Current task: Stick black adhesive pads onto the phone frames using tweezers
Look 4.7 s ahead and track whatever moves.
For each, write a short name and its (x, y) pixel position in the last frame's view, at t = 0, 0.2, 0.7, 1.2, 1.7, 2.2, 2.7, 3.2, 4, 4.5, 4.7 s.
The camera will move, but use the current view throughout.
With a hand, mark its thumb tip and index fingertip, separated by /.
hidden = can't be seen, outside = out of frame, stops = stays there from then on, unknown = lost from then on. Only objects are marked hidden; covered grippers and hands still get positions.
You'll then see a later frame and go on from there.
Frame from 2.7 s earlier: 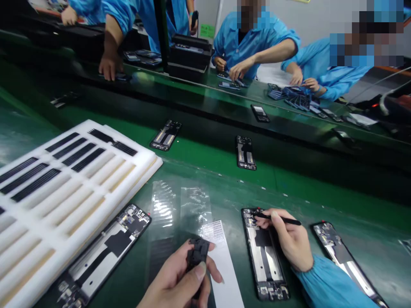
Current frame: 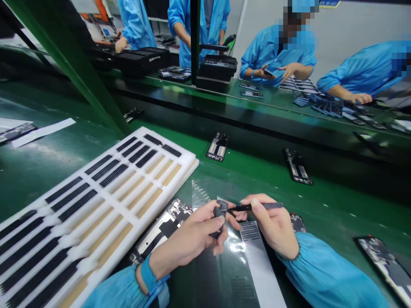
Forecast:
black tweezers: (257, 207) (255, 209) (249, 191) (247, 192) (249, 200) (246, 204) (252, 209) (326, 238) (332, 266) (311, 241) (314, 241)
stack of small black plastic parts: (220, 217) (220, 218) (213, 209) (213, 216) (216, 215) (219, 217) (220, 218) (295, 281) (307, 284) (285, 304) (269, 295)
black and silver phone frame: (296, 225) (296, 225) (296, 225) (296, 225) (296, 225) (296, 225) (296, 225) (296, 225) (341, 260) (366, 268) (354, 213)
left hand: (227, 218)/(233, 211) (228, 219)/(234, 213) (216, 211)/(219, 218) (220, 214)/(222, 211) (223, 213)/(224, 214) (226, 215)/(232, 217) (225, 212)/(231, 217) (290, 288)/(302, 275) (295, 288)/(314, 283) (263, 281)/(306, 269) unknown
right hand: (251, 201)/(242, 205) (250, 203)/(240, 207) (247, 183)/(242, 190) (242, 185)/(237, 192) (247, 193)/(238, 198) (242, 201)/(235, 206) (246, 205)/(237, 206) (324, 244)/(318, 244) (338, 292)/(325, 270) (313, 239)/(310, 241) (310, 203)/(310, 205)

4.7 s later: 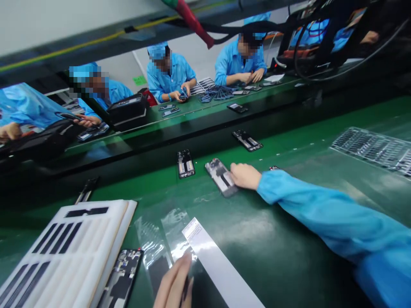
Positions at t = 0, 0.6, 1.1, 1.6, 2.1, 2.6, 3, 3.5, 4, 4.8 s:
black tweezers: (243, 203) (247, 197) (251, 191) (194, 200) (169, 239) (152, 251) (152, 252) (165, 198) (182, 195) (173, 203)
stack of small black plastic parts: (176, 290) (163, 294) (155, 296) (150, 295) (145, 293) (138, 291) (132, 306) (139, 293) (147, 266) (156, 233)
black and silver phone frame: (222, 177) (157, 171) stops
black and silver phone frame: (247, 140) (246, 138) (242, 240) stops
right hand: (230, 177)/(233, 176) (244, 120)/(244, 135) (237, 196)/(248, 199) (181, 176)/(192, 196) (159, 242)/(168, 249) (147, 241)/(150, 255) (143, 246)/(150, 262) (164, 194)/(160, 203) (173, 192)/(182, 198) (166, 199)/(169, 207)

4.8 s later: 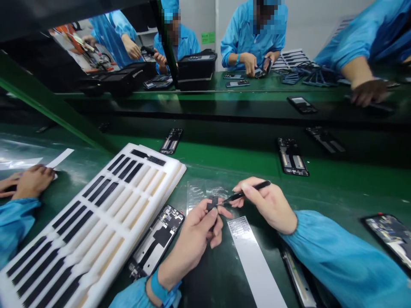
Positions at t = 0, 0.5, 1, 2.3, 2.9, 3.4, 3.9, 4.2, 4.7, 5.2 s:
black tweezers: (245, 192) (241, 200) (242, 205) (272, 230) (271, 227) (324, 224) (316, 223) (316, 224) (329, 209) (319, 208)
stack of small black plastic parts: (213, 210) (213, 217) (214, 223) hidden hidden (252, 253) (258, 249) (259, 251) (332, 306) outside
left hand: (221, 208)/(224, 207) (222, 211)/(228, 214) (217, 213)/(227, 212) (226, 262)/(242, 242) (218, 258)/(240, 240) (234, 256)/(251, 232) (249, 260)/(259, 234) (249, 260)/(261, 236) outside/(324, 289) outside
right hand: (242, 185)/(234, 192) (236, 194)/(229, 200) (236, 202)/(229, 207) (269, 234)/(258, 232) (262, 227)/(247, 218) (321, 215)/(300, 205) (310, 218)/(296, 228) (309, 220)/(294, 226) (338, 202)/(313, 205) (311, 197)/(313, 205)

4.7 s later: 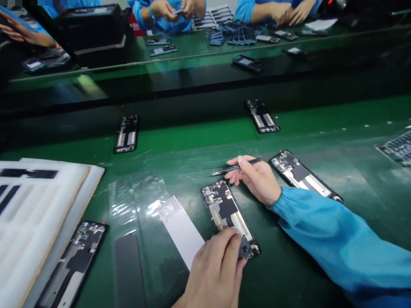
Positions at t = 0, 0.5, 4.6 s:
black tweezers: (236, 167) (233, 168) (187, 192)
stack of small black plastic parts: (243, 248) (245, 249) outside
left hand: (240, 259)/(240, 236) (244, 258)/(255, 244) outside
right hand: (238, 159)/(228, 167) (227, 160)/(227, 168) (177, 177)/(185, 188)

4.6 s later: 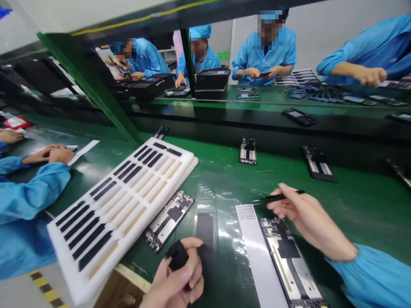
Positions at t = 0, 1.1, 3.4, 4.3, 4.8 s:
black tweezers: (277, 198) (249, 215) hidden (306, 185) (266, 203)
stack of small black plastic parts: (179, 259) (204, 233) hidden hidden (235, 247)
black and silver phone frame: (399, 173) hidden hidden hidden (351, 221)
left hand: (192, 261)/(196, 246) (196, 210)/(217, 220) unknown
right hand: (277, 183)/(270, 195) (248, 207)/(235, 211) unknown

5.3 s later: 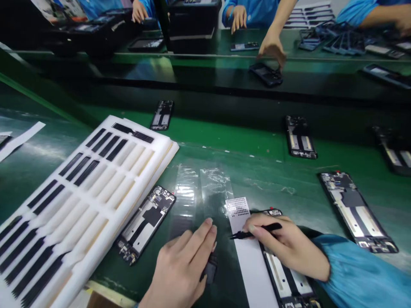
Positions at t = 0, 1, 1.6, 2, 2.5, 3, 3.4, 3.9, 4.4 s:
black tweezers: (256, 231) (249, 245) (262, 259) (278, 278) (283, 277) (305, 241) (270, 212) stops
stack of small black plastic parts: (210, 267) hidden (202, 279) (229, 289) (231, 287) (216, 264) hidden hidden hidden
left hand: (198, 257)/(216, 232) (191, 288)/(217, 256) (206, 273)/(218, 253) (216, 257)/(241, 270) (223, 264)/(243, 260) (222, 267)/(223, 241) (209, 248)/(233, 219) (208, 253)/(234, 220) (209, 252)/(233, 220)
right hand: (251, 229)/(246, 235) (244, 243)/(237, 248) (260, 248)/(248, 257) (278, 270)/(264, 278) (283, 270)/(266, 277) (291, 229)/(275, 236) (267, 209)/(257, 213) (266, 211)/(256, 212) (263, 212)/(252, 213)

